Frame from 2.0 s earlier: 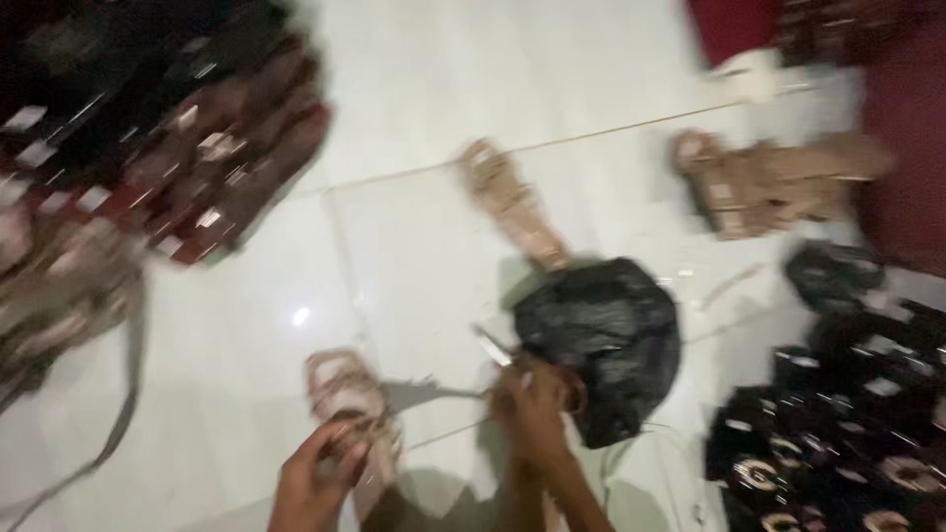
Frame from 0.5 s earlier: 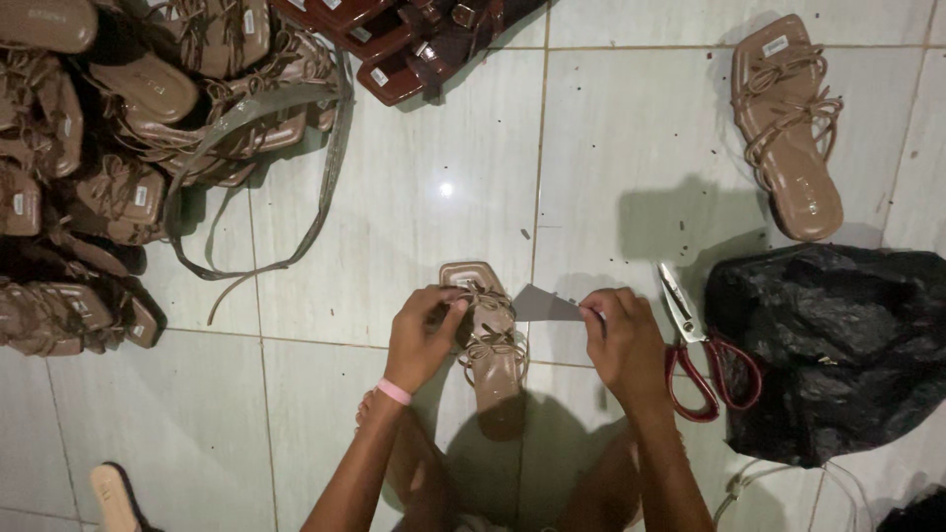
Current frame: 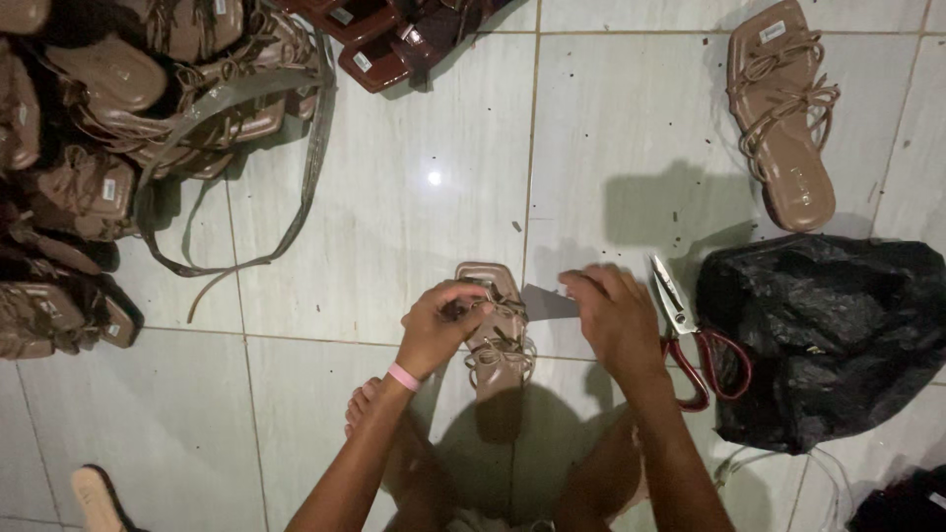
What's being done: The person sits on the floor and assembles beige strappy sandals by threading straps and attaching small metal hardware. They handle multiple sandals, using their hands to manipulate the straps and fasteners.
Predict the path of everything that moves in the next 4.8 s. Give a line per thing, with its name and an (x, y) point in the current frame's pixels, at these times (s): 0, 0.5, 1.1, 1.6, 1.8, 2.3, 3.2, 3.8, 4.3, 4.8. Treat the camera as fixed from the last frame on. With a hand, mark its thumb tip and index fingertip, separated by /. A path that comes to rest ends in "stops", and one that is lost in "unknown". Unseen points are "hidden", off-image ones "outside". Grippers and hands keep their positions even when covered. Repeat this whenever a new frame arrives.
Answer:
beige strappy sandal: (495, 352) (491, 371) (492, 373) (491, 369) (493, 371) (520, 377) (518, 380) (512, 387) (530, 379) hidden
grey triangular scrap: (547, 304) (540, 326) (543, 365) (544, 364) (544, 365) (564, 404) hidden hidden hidden hidden
left hand: (488, 311)/(486, 296) (479, 331)/(472, 311) (478, 332)/(472, 314) (477, 331)/(472, 310) (477, 333)/(471, 313) (523, 341)/(518, 327) (512, 335)/(517, 324) (507, 341)/(511, 335) (693, 344)/(720, 332) (828, 342)/(856, 345)
right hand: (580, 292)/(568, 278) (562, 312)/(546, 301) (567, 339)/(544, 325) (556, 346)/(544, 336) (558, 344)/(550, 336) (535, 320)/(534, 316) (524, 335)/(520, 324) (512, 347)/(515, 337) (506, 354)/(515, 334) (552, 380)/(559, 355)

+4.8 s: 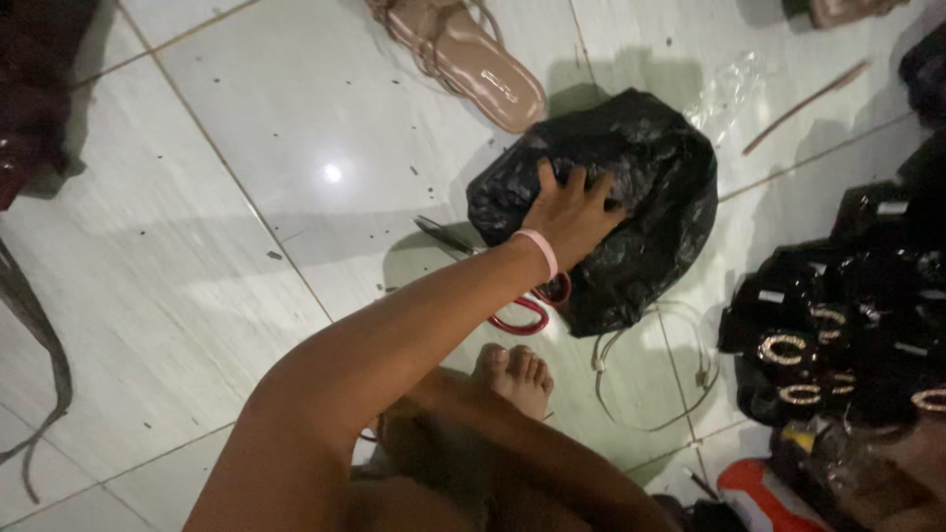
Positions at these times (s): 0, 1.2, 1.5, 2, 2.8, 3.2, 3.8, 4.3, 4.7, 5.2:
beige strappy sandal: hidden (356, 406) (352, 405) (353, 407) (341, 412) (345, 412) (349, 412) (357, 413) (360, 414) (377, 410)
left hand: (604, 218)/(632, 206) (315, 374)/(317, 357) (319, 381)/(318, 366) (321, 380)/(321, 365) (308, 381)/(306, 371) (306, 383)/(308, 370) (308, 379)/(309, 369) (322, 376)/(319, 367) (319, 372)/(318, 364) (342, 366)/(339, 356)
right hand: (350, 395)/(345, 370) (334, 382)/(336, 371) (339, 376)/(338, 366) (335, 379)/(334, 368) (317, 387)/(311, 375) (323, 382)/(317, 374) (328, 372)/(324, 367) (332, 377)/(327, 369) (328, 376)/(328, 370) (331, 388)/(333, 375)

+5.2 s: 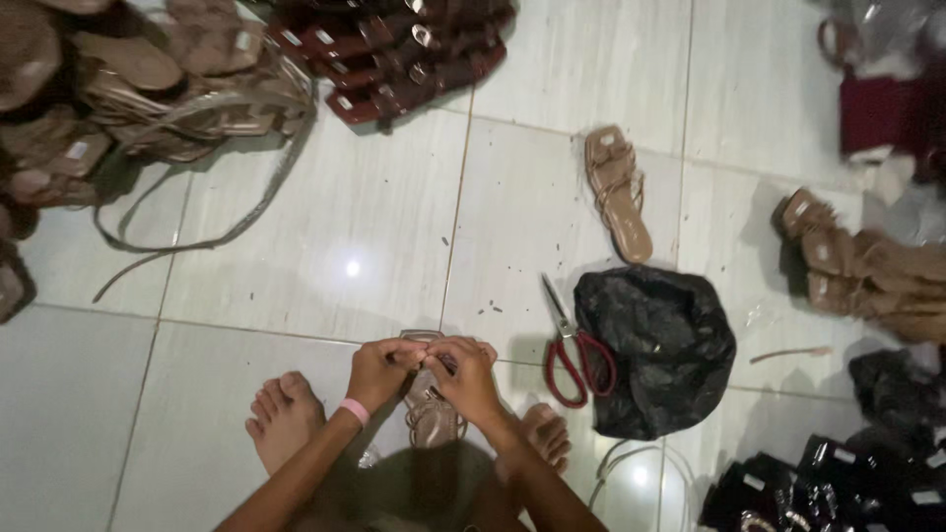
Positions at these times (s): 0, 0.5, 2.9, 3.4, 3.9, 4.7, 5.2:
beige strappy sandal: (432, 399) (461, 373) (484, 338) (430, 329) (444, 324) (331, 231) (206, 134)
left hand: (425, 350)/(425, 343) (472, 335)/(476, 322) (477, 303)/(486, 270) (425, 292)/(432, 269) unknown
right hand: (420, 354)/(427, 347) (479, 339)/(484, 335) (498, 270)/(492, 260) (425, 327)/(425, 308) (432, 308)/(424, 291) (348, 199)/(350, 197) (228, 71)/(236, 75)

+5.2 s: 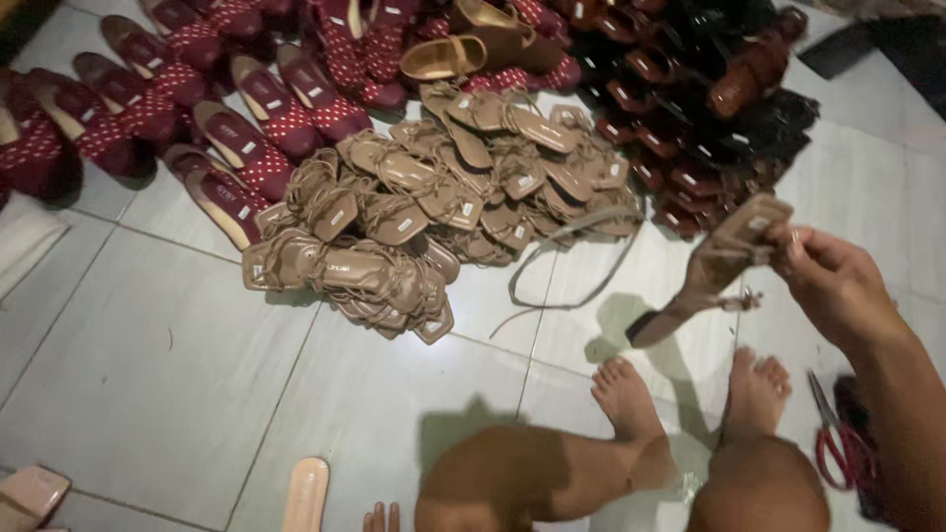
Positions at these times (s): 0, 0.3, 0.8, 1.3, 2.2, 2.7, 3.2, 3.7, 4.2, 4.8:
beige strappy sandal: (709, 270) (699, 309) (699, 510) outside outside outside outside outside outside outside
left hand: (406, 449)/(393, 425) (415, 482)/(402, 450) outside/(405, 530) outside outside outside outside outside outside outside
right hand: (785, 247)/(764, 243) (761, 288)/(744, 278) (790, 501)/(754, 461) outside outside outside outside outside outside outside

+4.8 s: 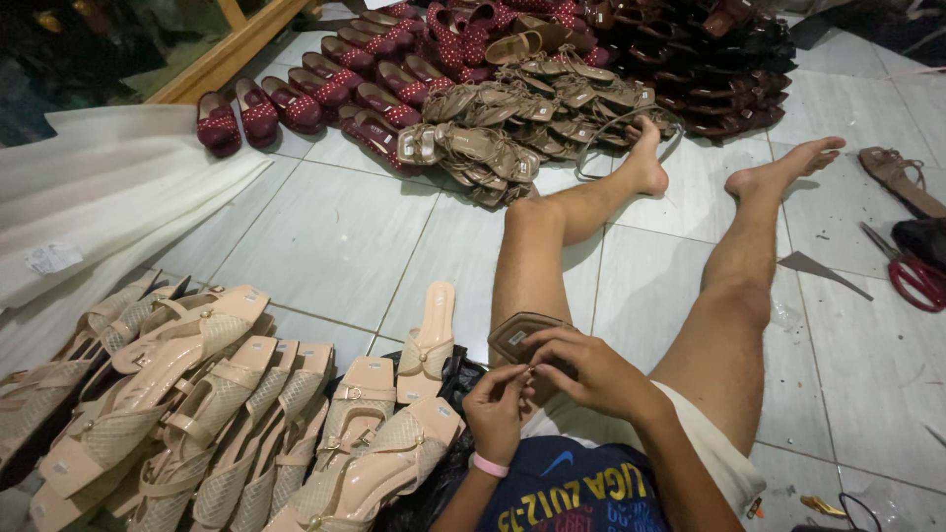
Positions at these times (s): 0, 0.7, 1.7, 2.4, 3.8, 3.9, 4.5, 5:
beige strappy sandal: (535, 352) (534, 349) (546, 344) (554, 351) (549, 359) (546, 356) (547, 351) (539, 348)
right hand: (541, 374)/(538, 367) (546, 369)/(543, 357) (547, 376)/(537, 356) (562, 387)/(543, 365) (549, 384)/(540, 371) (550, 382)/(542, 364) (570, 384)/(552, 365) (562, 379)/(549, 357)

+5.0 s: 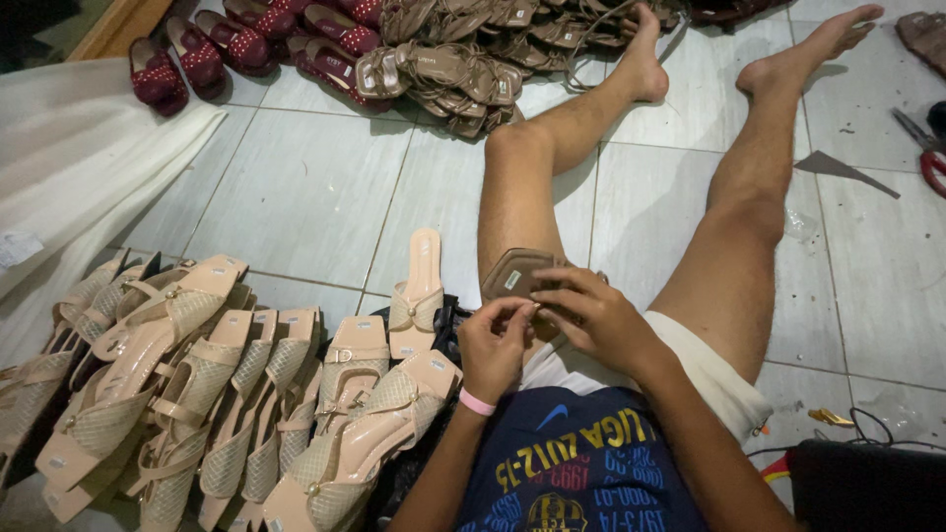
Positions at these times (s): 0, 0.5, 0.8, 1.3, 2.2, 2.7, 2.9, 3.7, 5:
beige strappy sandal: (529, 287) (531, 284) (528, 285) (525, 279) (529, 280) (532, 278) (531, 279) (562, 314) (550, 270)
left hand: (528, 306)/(530, 304) (525, 298)/(527, 299) (522, 302)/(526, 300) (525, 296)/(530, 296) (529, 298)/(530, 296) (530, 292)/(532, 289) (521, 295)/(523, 292) (536, 340)/(536, 323) (443, 284)/(443, 273)
right hand: (556, 317)/(539, 295) (554, 305)/(547, 290) (556, 311)/(544, 294) (553, 299)/(545, 282) (547, 298)/(540, 285) (552, 288)/(542, 272) (553, 287)/(544, 272) (570, 303)/(562, 301) (596, 310)/(598, 271)

